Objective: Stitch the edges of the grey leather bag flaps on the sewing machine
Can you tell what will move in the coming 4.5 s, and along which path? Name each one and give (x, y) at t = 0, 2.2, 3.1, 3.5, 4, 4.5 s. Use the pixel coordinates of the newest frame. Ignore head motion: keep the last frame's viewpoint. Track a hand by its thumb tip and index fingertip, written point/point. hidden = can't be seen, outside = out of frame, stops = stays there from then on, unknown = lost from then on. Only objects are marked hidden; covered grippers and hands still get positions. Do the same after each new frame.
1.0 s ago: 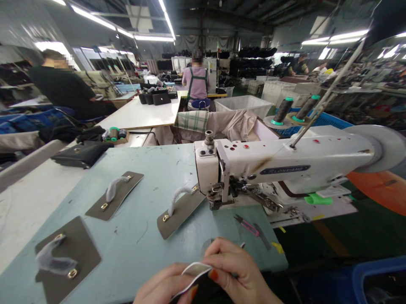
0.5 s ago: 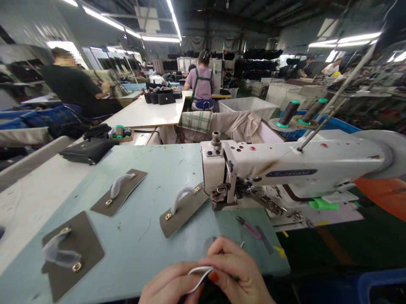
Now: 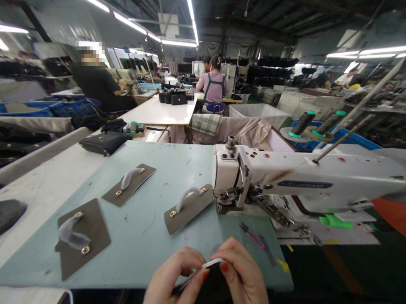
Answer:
grey leather bag flap with wrapped handle: (206, 285) (175, 237) (197, 197) (202, 200) (200, 195) (198, 191)
right hand: (223, 264)/(210, 268) (215, 265)/(209, 272) (220, 209)/(214, 220) (218, 210)/(214, 219) (218, 209)/(212, 218) (217, 205)/(209, 214)

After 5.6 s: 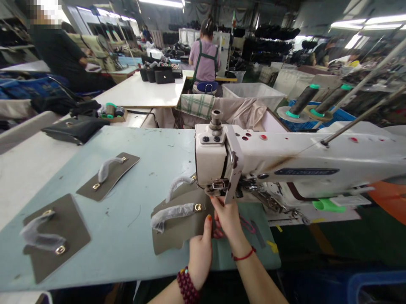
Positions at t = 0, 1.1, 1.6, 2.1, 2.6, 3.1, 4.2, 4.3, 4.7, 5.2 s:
grey leather bag flap with wrapped handle: (180, 224) (157, 198) (146, 188) (107, 176) stops
grey leather bag flap with wrapped handle: (178, 193) (178, 193) (178, 193) (186, 213) (166, 210) (169, 206) (168, 204) (168, 204) (169, 203) (169, 196)
pink thread snips: (246, 225) (196, 200) (209, 206) (224, 212) (241, 220) stops
left hand: (213, 217)/(217, 237) (130, 210)/(136, 204) (142, 175)/(147, 167) (192, 224)/(189, 207) (198, 213)/(201, 195) (197, 204)/(200, 190) (199, 203)/(200, 192) (199, 203)/(200, 192) (200, 201)/(199, 191) (199, 190)/(188, 197)
right hand: (212, 195)/(215, 212) (198, 201)/(199, 202) unknown

